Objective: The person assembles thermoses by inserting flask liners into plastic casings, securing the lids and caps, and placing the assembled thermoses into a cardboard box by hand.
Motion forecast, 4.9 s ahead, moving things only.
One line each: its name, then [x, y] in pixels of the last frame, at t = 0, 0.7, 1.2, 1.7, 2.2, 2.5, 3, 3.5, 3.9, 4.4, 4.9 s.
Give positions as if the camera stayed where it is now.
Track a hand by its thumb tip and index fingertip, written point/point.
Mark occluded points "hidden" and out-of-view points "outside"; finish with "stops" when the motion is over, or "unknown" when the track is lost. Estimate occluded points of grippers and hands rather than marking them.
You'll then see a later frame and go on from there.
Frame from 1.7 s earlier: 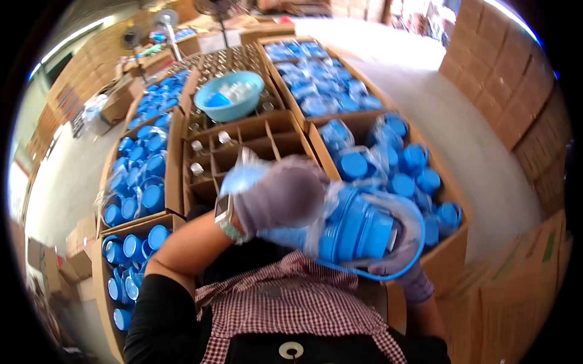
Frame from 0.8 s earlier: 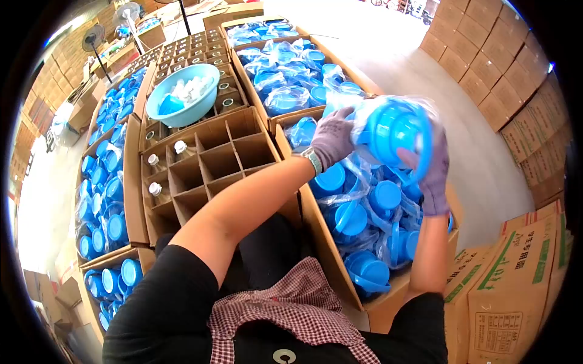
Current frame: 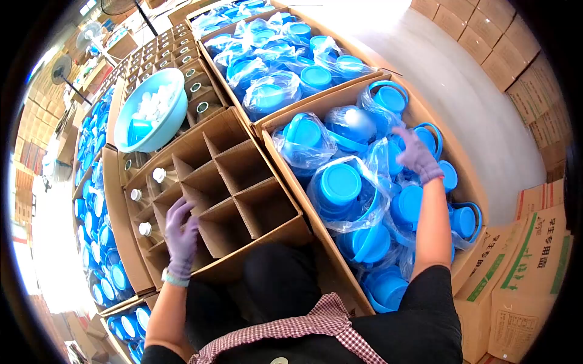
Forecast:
blue thermos casing with handle: [386, 173] [383, 175] [380, 176] [435, 351] outside outside [213, 325] [215, 345] [203, 326] [186, 317] [203, 304]
blue thermos shoulder lid: hidden hidden hidden hidden hidden outside [163, 295] [150, 324] [143, 315] [130, 300] [143, 279]
blue thermos cup cap: [395, 155] [348, 112] stops
left hand: [198, 218]/[195, 203] [173, 233]/[171, 223] [172, 237]/[170, 229] [168, 291]/[163, 278] outside outside [181, 326]/[172, 305] [133, 311]/[152, 298] [139, 326]/[130, 302] [128, 314]/[135, 275] [130, 343]/[129, 312]
right hand: [389, 153]/[389, 125] [343, 121]/[350, 97] [364, 175]/[374, 158] unknown

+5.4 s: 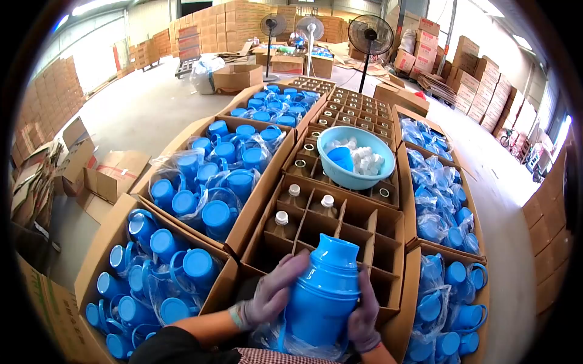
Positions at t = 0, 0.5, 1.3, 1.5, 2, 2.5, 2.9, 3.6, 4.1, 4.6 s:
blue thermos casing with handle: [319, 311] [317, 311] [312, 315] [312, 315] [312, 315] [312, 315] [312, 315] [315, 319] [311, 323] [306, 323]
blue thermos shoulder lid: [332, 264] [331, 263] [324, 222] [254, 196] [211, 223] [253, 253] [274, 208] [338, 263] [336, 266] [333, 267]
silver glass flask liner: [281, 226] [281, 226] [281, 226] [281, 226] [300, 202] [357, 199] [332, 260] [338, 249] [342, 240] [343, 239]
left hand: [285, 283]/[309, 278] [276, 273]/[302, 256] [302, 203]/[317, 200] [230, 192]/[254, 184] [186, 210]/[212, 196] [225, 220]/[284, 230] [260, 188]/[294, 189] [334, 245]/[348, 241] [329, 258]/[337, 246] [317, 256]/[322, 255]
right hand: [359, 306]/[352, 274] [377, 290]/[362, 264] [359, 214]/[343, 192] [288, 207]/[287, 197] [299, 188]/[309, 156] [377, 104]/[380, 99] [335, 218]/[343, 209] [343, 243]/[346, 222] [331, 275]/[353, 230] [325, 302]/[353, 255]

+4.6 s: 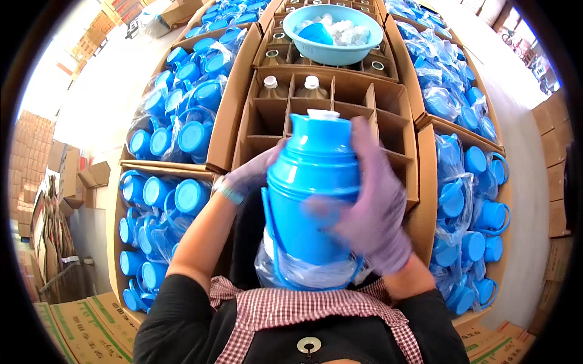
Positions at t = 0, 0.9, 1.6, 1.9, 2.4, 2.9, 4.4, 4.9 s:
blue thermos casing with handle: [310, 232] [280, 361] [299, 335] [294, 349] outside [253, 319] [284, 289] [284, 342]
blue thermos shoulder lid: [317, 155] outside outside outside outside hidden [103, 261] [330, 345]
silver glass flask liner: [322, 115] hidden hidden hidden outside hidden hidden [401, 301]
left hand: [297, 145]/[309, 142] [217, 363]/[257, 291] [315, 362]/[297, 299] [293, 341]/[291, 267] outside/[274, 281] [118, 277]/[136, 253] [148, 254]/[179, 276] [261, 359]/[266, 276]
right hand: [303, 211]/[334, 131] outside [355, 320]/[381, 264] [339, 360]/[341, 326] outside [382, 317]/[394, 314] [355, 288]/[376, 259] [319, 261]/[309, 248]

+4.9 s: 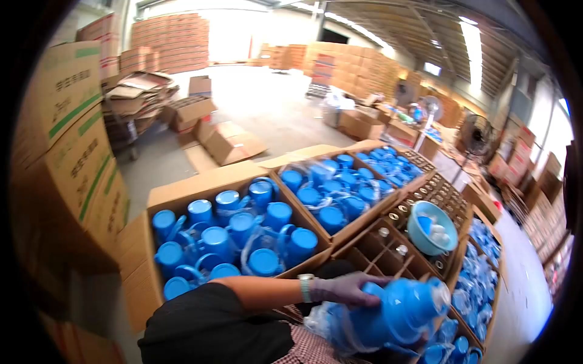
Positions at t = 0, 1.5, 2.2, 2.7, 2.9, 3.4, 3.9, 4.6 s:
blue thermos casing with handle: [364, 323] outside [461, 348] outside stops
blue thermos shoulder lid: [414, 305] hidden [469, 355] outside stops
silver glass flask liner: [440, 296] hidden [486, 341] outside outside outside outside hidden
blue thermos cup cap: hidden [432, 357] [432, 357] [432, 357] [432, 357] [438, 353] [441, 358] outside
left hand: [378, 306]/[396, 279] [356, 275]/[373, 266] [355, 285]/[371, 276] [357, 278]/[372, 268] [357, 277]/[372, 268] [351, 264]/[365, 253] [352, 269]/[366, 259] [348, 271]/[363, 261]

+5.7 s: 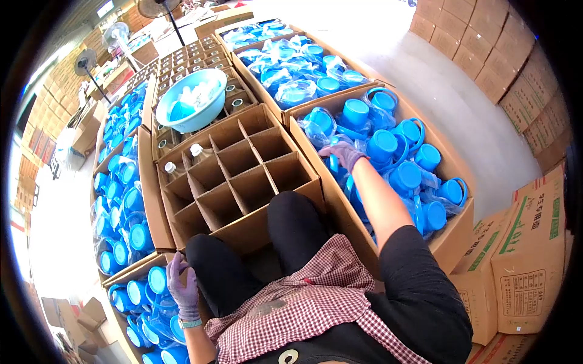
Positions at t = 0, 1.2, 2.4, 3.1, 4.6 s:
blue thermos casing with handle: [339, 162] [349, 156] [238, 286] [222, 246] [206, 235]
blue thermos shoulder lid: [340, 150] [348, 152] [210, 223] [198, 196] [145, 183]
left hand: [189, 272]/[177, 254] [184, 274]/[172, 256] [240, 298]/[217, 250] [170, 209]/[194, 187] [124, 193]/[139, 169]
right hand: [324, 151]/[322, 152] [338, 171]/[338, 162] [248, 262]/[238, 246] [237, 248]/[222, 241] [151, 171]/[143, 153]

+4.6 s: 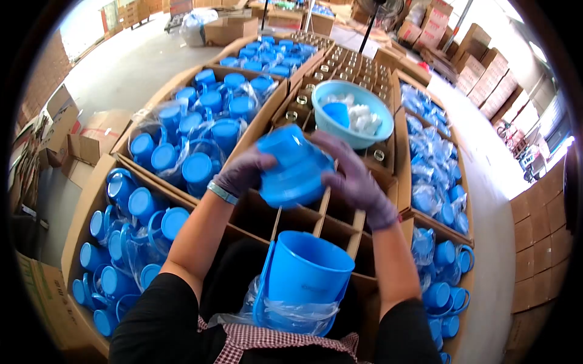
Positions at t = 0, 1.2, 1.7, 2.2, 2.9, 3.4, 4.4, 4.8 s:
blue thermos casing with handle: [305, 282] [305, 282] [305, 282] [305, 282] [310, 288] [310, 292] [295, 295] [298, 354]
blue thermos shoulder lid: [293, 167] [254, 170] [243, 181] [330, 218] [330, 231] [331, 234] [322, 235] outside
silver glass flask liner: hidden [375, 149] [330, 219] [320, 253] [336, 200] [337, 203] [331, 198] [303, 259]
left hand: [262, 149]/[289, 138] [228, 123]/[291, 116] [233, 140]/[280, 141] [324, 189]/[341, 198] [324, 210]/[338, 211] [328, 241]/[315, 211] [297, 213]/[306, 215] [294, 222]/[319, 219]
right hand: [324, 174]/[321, 137] [438, 53]/[434, 40] [346, 161]/[347, 154] [371, 226]/[372, 218] [322, 233]/[346, 187] [364, 233]/[352, 202] [325, 284]/[336, 267] outside/[291, 329]

